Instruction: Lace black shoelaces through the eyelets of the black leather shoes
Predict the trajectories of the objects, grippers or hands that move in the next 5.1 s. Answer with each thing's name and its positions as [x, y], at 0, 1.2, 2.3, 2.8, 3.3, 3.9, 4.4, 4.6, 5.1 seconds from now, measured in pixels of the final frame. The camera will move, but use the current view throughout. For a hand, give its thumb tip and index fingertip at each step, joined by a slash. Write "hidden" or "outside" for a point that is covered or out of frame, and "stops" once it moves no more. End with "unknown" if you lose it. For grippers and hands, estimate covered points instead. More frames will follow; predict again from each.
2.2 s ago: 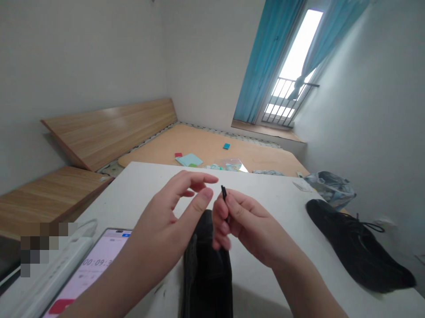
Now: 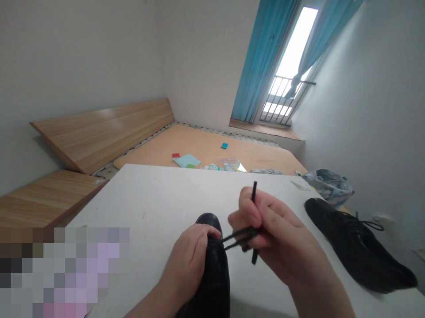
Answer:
black leather shoe: hidden [205, 272] [206, 285] [203, 283] [201, 277] [203, 274] [202, 275] [203, 276] [203, 288]
black shoelace: [239, 238] [212, 245] [219, 239] [208, 239] [198, 241] [203, 244] [200, 246] [213, 242] [208, 241]
right hand: [255, 198]/[255, 229] [236, 243]/[235, 250] [225, 248]/[221, 252] [212, 243]/[206, 233] [200, 244]/[195, 246] [209, 251]/[201, 252] [207, 251]/[205, 258] [221, 228]/[220, 236] [212, 237]/[209, 250]

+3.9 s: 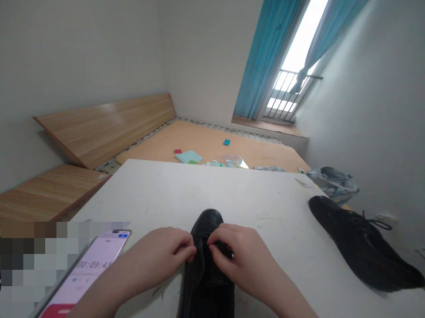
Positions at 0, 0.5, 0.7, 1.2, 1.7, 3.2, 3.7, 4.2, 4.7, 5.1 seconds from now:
black leather shoe: [208, 269] [207, 271] [208, 272] [211, 286] stops
black shoelace: [207, 240] [204, 242] [218, 238] [214, 237] [214, 237] [228, 243] [230, 245] [231, 250] [230, 247] [235, 260]
left hand: [194, 248]/[188, 267] [199, 246]/[185, 266] [200, 227]/[194, 246] [211, 238]/[219, 235] [206, 230]/[216, 233] [219, 238]/[233, 230] [215, 269]/[223, 236] [219, 266]/[222, 242] [220, 267]/[227, 241] [223, 271]/[224, 227]
right hand: [214, 247]/[205, 248] [211, 247]/[209, 254] [226, 224]/[226, 233] [219, 234]/[215, 247] [222, 233]/[209, 236] [239, 241]/[238, 273] [233, 244]/[240, 255] [232, 247]/[247, 276] [231, 245]/[246, 270] [235, 242]/[255, 275]

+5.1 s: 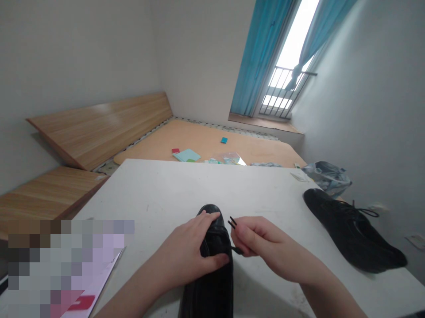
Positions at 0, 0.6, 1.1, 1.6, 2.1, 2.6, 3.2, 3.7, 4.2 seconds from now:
black leather shoe: [210, 274] [209, 269] [210, 267] [212, 264] [214, 271] [213, 271] [207, 266] stops
black shoelace: [232, 243] [226, 210] [228, 211] [222, 232] [226, 235] [225, 235] [222, 239] [207, 240] [208, 235]
left hand: [222, 258]/[222, 218] [218, 233]/[212, 230] [206, 206]/[204, 224] [176, 186]/[174, 195] [220, 252]/[225, 254] [219, 251]/[222, 256] [210, 217]/[207, 242] [185, 250]/[181, 263] [195, 235]/[198, 232]
right hand: [231, 226]/[249, 255] [235, 177]/[243, 188] [239, 183]/[237, 192] [268, 193]/[265, 200] [236, 251]/[232, 264] [232, 255]/[232, 263] [247, 230]/[243, 256] [220, 246]/[212, 251] [220, 249]/[211, 253]

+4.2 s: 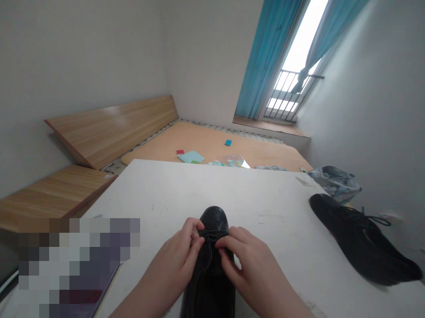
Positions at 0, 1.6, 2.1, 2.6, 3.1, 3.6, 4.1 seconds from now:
black leather shoe: [211, 267] [211, 267] [219, 280] [220, 278] [220, 278] [220, 278] [216, 269]
black shoelace: [212, 236] [222, 245] [240, 252] [242, 251] [239, 230] [244, 237] [239, 243]
left hand: [200, 235]/[203, 232] [107, 264]/[119, 248] [206, 263]/[224, 246] [231, 209]/[228, 238] [240, 206]/[245, 215] [242, 212]/[245, 224] [212, 228]/[216, 238]
right hand: [224, 250]/[215, 254] [236, 248]/[236, 264] [244, 236]/[246, 256] [257, 214]/[258, 218] [240, 207]/[245, 202] [242, 209]/[240, 226] [236, 246]/[238, 278]

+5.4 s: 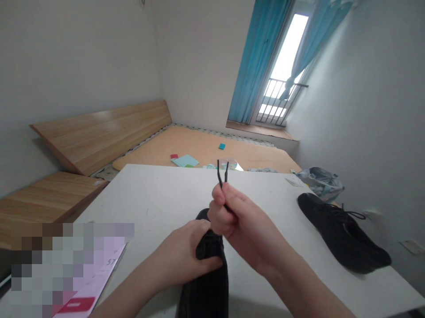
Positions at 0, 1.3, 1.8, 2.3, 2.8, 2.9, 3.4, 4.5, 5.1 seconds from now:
black leather shoe: [207, 276] [207, 259] [207, 259] [207, 259] [207, 259] [207, 259] [210, 261] [213, 263] [213, 263]
black shoelace: [223, 201] [215, 230] [211, 227] [219, 230] [209, 242] [209, 243] [211, 243] [213, 241] [213, 238]
left hand: [218, 261]/[219, 234] [228, 210]/[213, 230] [220, 212]/[226, 218] [212, 229]/[224, 230] [177, 239]/[187, 234] [168, 245]/[177, 232] [201, 250]/[200, 260] [190, 241]/[187, 260] [209, 242]/[212, 253]
right hand: [219, 182]/[219, 205] [213, 197]/[208, 206] [217, 233]/[221, 240] [218, 225]/[213, 227] [250, 223]/[250, 243] [249, 230]/[247, 244] [226, 243]/[225, 247] [243, 250]/[240, 257] [219, 229]/[214, 242]

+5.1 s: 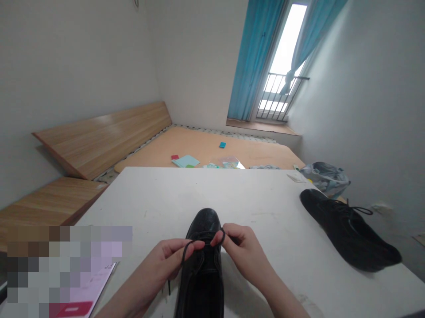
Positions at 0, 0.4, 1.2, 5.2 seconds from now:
left hand: [201, 245]/[207, 255] [207, 256]/[213, 261] [202, 248]/[201, 254] unknown
right hand: [212, 230]/[209, 244] [202, 259]/[213, 272] [214, 246]/[215, 254] unknown

